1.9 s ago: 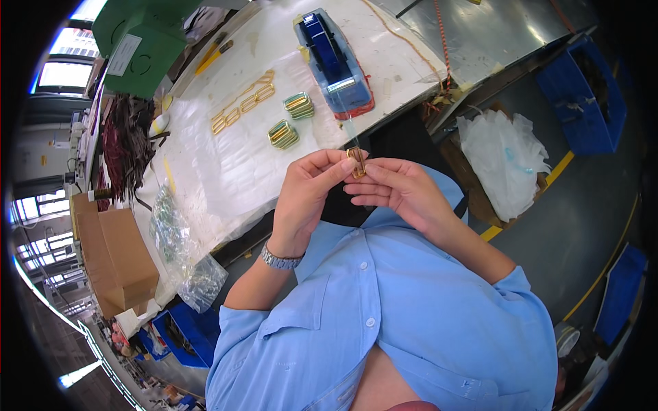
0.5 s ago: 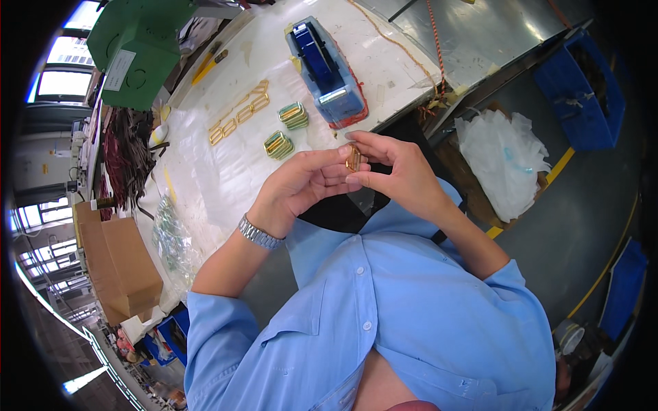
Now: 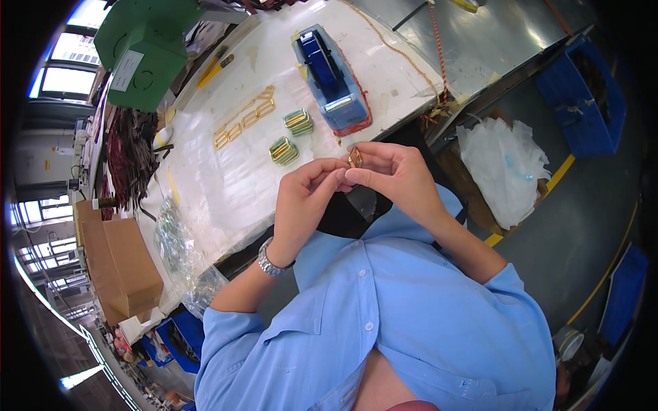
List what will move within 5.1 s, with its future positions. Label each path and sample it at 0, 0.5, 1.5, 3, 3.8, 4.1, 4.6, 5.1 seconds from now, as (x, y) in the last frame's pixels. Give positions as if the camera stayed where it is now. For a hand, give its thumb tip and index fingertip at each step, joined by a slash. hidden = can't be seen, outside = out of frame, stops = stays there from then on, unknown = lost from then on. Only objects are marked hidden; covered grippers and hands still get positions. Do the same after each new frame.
gold metal buckle: (355, 158) (351, 155) (339, 144) (357, 164) (277, 146) (280, 143) (280, 148) (280, 148)
left hand: (343, 172)/(346, 170) (349, 170)/(348, 161) (330, 138)/(333, 150) (353, 183)/(349, 159) (279, 159)/(270, 142) (282, 156)/(273, 138) (277, 148)/(269, 129) (325, 76)/(324, 55)
right hand: (352, 173)/(349, 150) (351, 165)/(345, 154) (342, 164)/(333, 132) (363, 164)/(354, 162) (340, 163)/(335, 150) (380, 114)/(368, 104) (349, 92)/(354, 93) (354, 141)/(356, 141)

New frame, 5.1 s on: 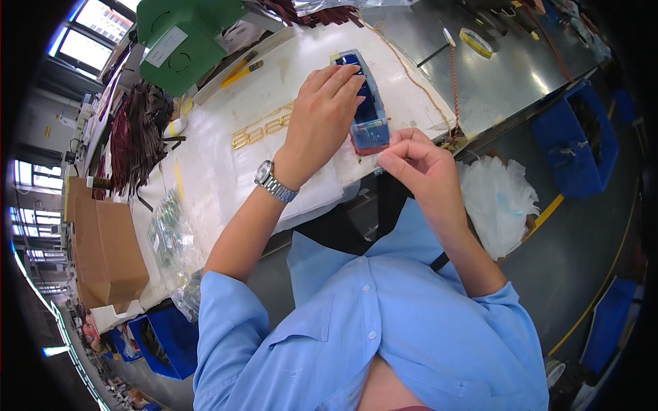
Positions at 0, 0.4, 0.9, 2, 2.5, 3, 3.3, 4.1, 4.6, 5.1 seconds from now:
gold metal buckle: (290, 118) (292, 117) (293, 116) (352, 208) (355, 210) (361, 211) stops
strip of clear blue-tinted tape: (374, 146) (374, 175) (375, 186) (366, 183) stops
left hand: (358, 98)/(362, 79) (353, 89)/(354, 63) (290, 120)/(290, 116) (340, 206)/(346, 206) (343, 207)/(348, 208) (352, 212)/(359, 211) stops
right hand: (380, 159)/(380, 160) (382, 202)/(384, 203) (382, 212)/(381, 211) (371, 205)/(367, 208) stops

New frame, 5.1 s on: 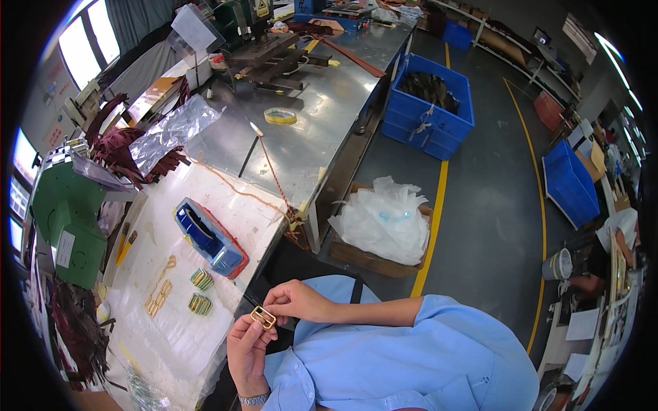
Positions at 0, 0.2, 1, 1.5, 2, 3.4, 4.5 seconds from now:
gold metal buckle: (263, 317) (263, 317) (263, 321) (261, 328) (258, 336) (256, 323) (258, 321)
left hand: (255, 322)/(260, 319) (256, 321)/(260, 319) (256, 325)/(259, 322) (254, 333)/(258, 329) (253, 341)/(257, 338) (250, 330)/(253, 327) (250, 327)/(254, 324)

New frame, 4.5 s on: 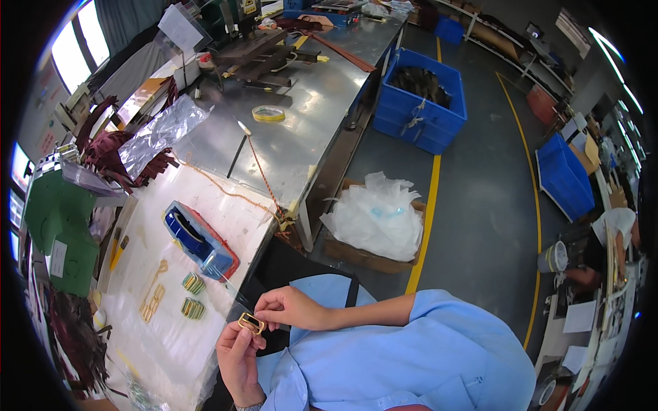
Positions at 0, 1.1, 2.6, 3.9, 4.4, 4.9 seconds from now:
gold metal buckle: (252, 323) (255, 323) (254, 309) stops
left hand: (244, 329)/(248, 326) (248, 329)/(251, 327) (252, 314)/(255, 313) (247, 309)/(251, 310) stops

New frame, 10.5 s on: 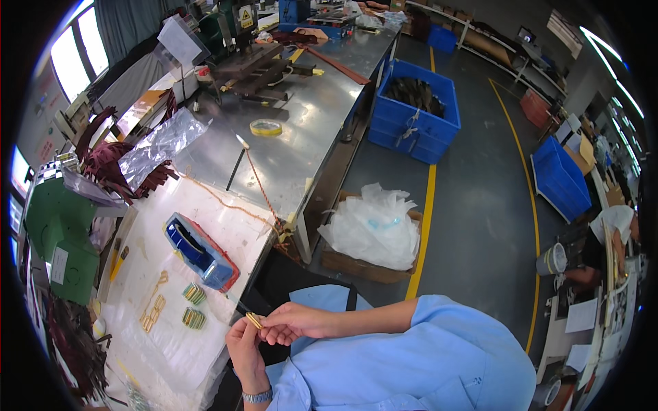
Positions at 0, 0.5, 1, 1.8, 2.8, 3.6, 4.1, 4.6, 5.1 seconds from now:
gold metal buckle: (255, 322) (257, 315) (254, 307) (254, 304) (244, 306) (232, 298) (225, 289) stops
strip of clear blue-tinted tape: (242, 306) (242, 299) (240, 290) (240, 290) (234, 296) hidden hidden hidden hidden
left hand: (252, 318)/(259, 320) (253, 313)/(264, 316) (252, 309)/(260, 312) (252, 309)/(256, 309) (248, 318)/(244, 312) (227, 293)/(228, 307) (221, 302)/(218, 298) (225, 301)/(215, 287) (227, 299)/(220, 286)
right hand: (259, 319)/(264, 336) (267, 324)/(267, 335) (262, 319)/(248, 292) (257, 319)/(239, 292) (245, 315)/(238, 305) (237, 309)/(222, 290) (228, 302)/(223, 291) (222, 296)/(223, 293) (225, 295)/(228, 294)

